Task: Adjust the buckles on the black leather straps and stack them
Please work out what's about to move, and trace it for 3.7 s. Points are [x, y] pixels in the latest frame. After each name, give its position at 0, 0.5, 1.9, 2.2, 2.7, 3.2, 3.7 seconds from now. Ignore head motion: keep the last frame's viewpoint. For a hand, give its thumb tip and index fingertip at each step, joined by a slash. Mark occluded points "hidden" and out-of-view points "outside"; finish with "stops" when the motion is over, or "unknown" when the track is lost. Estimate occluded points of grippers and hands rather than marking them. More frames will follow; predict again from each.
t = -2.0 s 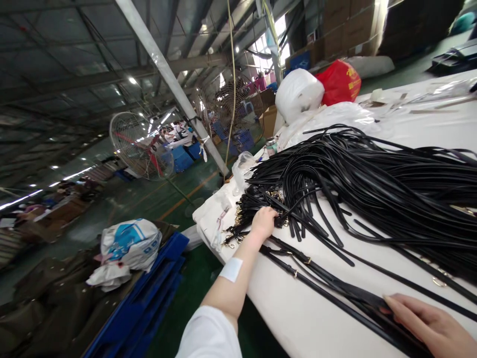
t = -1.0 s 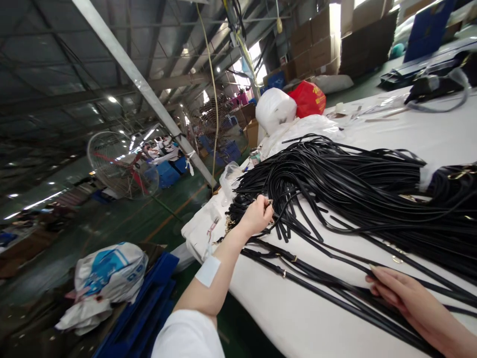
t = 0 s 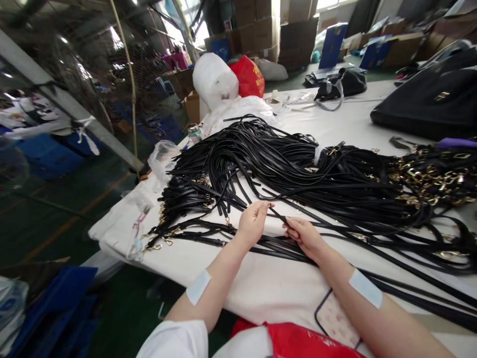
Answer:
short black strap with gold buckle: [236, 230] [253, 237] [261, 240] stops
long black leather strap: [350, 239] [386, 253] [374, 247] [372, 231] [382, 243] [389, 249] [381, 247]
left hand: [267, 204]/[272, 207] [296, 232]/[296, 236] [301, 242]/[303, 232] [306, 247]/[313, 243] [308, 246]/[304, 240] [316, 250]/[311, 244] [314, 250]/[310, 242]
right hand: [287, 217]/[284, 228] [286, 229]/[283, 215] [316, 239]/[311, 236] [322, 234]/[316, 232] [320, 233]/[322, 247] [312, 234]/[315, 246] [311, 242]/[313, 248]

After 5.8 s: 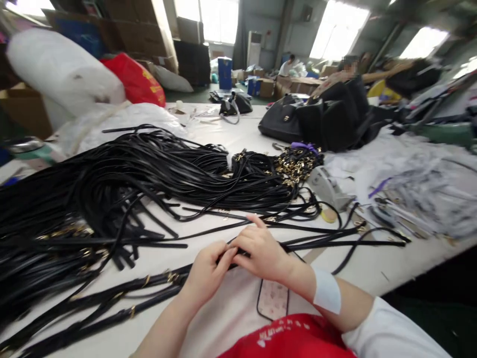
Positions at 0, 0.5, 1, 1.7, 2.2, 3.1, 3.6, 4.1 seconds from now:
short black strap with gold buckle: [186, 272] [184, 274] [182, 275] [174, 283] [168, 282] [159, 289] [87, 304] [49, 329]
long black leather strap: [306, 239] [303, 228] [284, 240] [290, 242] [288, 241] [298, 249] [281, 235] [270, 226]
right hand: [231, 257]/[232, 256] [231, 262]/[231, 249] [230, 254]/[234, 264] [233, 261]/[250, 270] [232, 257]/[245, 269] [236, 270]/[243, 271] [287, 238]/[290, 240] [276, 235]/[277, 233]

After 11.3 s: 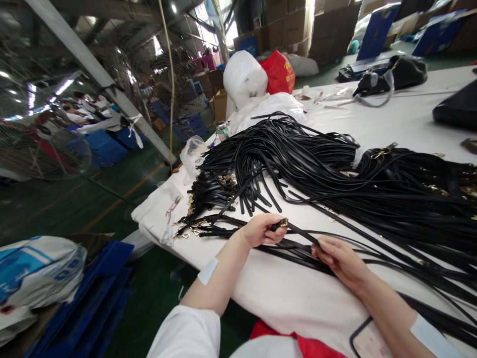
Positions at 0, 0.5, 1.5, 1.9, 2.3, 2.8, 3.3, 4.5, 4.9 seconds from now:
short black strap with gold buckle: [242, 226] [245, 226] [281, 240] [282, 241] [282, 242] [285, 240] [284, 241] [289, 243] [291, 243]
long black leather strap: [380, 266] [414, 295] outside [459, 277] [465, 327] [440, 263] [465, 334] outside outside
left hand: [284, 220]/[277, 234] [305, 215]/[303, 230] [335, 255]/[333, 262] [334, 255]/[330, 260] [333, 260]/[330, 265] [340, 261]/[334, 255] [351, 270]/[345, 258] [358, 282]/[351, 267] [359, 286]/[359, 275]
right hand: [318, 241]/[313, 250] [320, 237]/[315, 244] [379, 254]/[349, 252] [379, 254]/[355, 251] [350, 261]/[345, 256] [372, 263]/[361, 266] unknown

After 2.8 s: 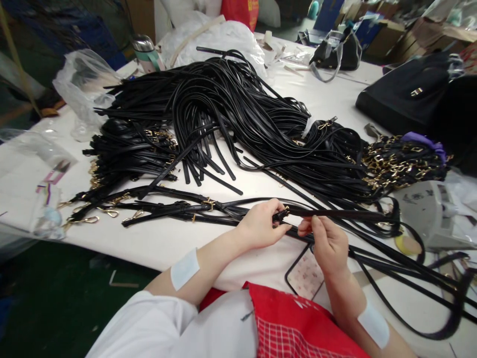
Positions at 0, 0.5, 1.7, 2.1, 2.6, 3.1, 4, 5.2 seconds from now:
short black strap with gold buckle: [238, 211] [238, 212] [243, 213] [244, 213] [243, 213] [244, 213] [244, 212] [289, 217]
long black leather strap: [358, 216] [360, 260] [374, 265] [378, 269] [374, 266] [375, 267] [372, 265] [413, 259]
left hand: [288, 223]/[284, 218] [296, 230]/[291, 220] [301, 239]/[296, 227] [301, 242]/[301, 233] [300, 238]/[301, 229] [301, 234]/[299, 227] [297, 233]/[298, 223] [278, 206]/[259, 224]

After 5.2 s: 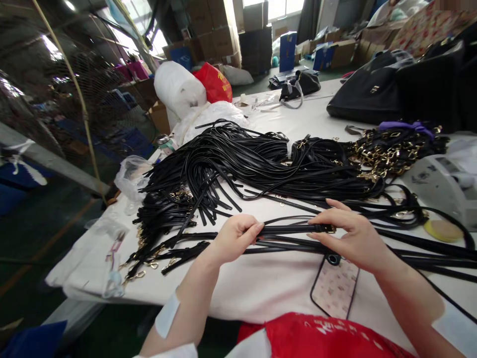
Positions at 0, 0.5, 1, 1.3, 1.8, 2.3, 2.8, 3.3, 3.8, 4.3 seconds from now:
short black strap with gold buckle: [279, 230] [242, 238] [245, 239] [246, 239] [247, 240] [244, 238] [240, 241] [184, 239] [201, 233] [201, 233]
long black leather strap: [388, 239] [378, 246] [379, 251] [382, 251] [380, 251] [373, 248] [359, 249] [351, 237] [346, 229] [367, 242]
left hand: [265, 223]/[257, 242] [284, 255]/[281, 248] [295, 255]/[291, 248] [298, 254]/[297, 245] [302, 253]/[302, 248] [300, 249]/[298, 242] [298, 254]/[292, 247] [199, 238]/[199, 233] [264, 212]/[267, 210] [291, 188]/[290, 186]
right hand: [311, 233]/[309, 226] [306, 231]/[321, 251] [298, 245]/[304, 258] [302, 246]/[308, 258] [297, 245]/[310, 257] [294, 241]/[308, 254] [291, 249]/[302, 257] unknown

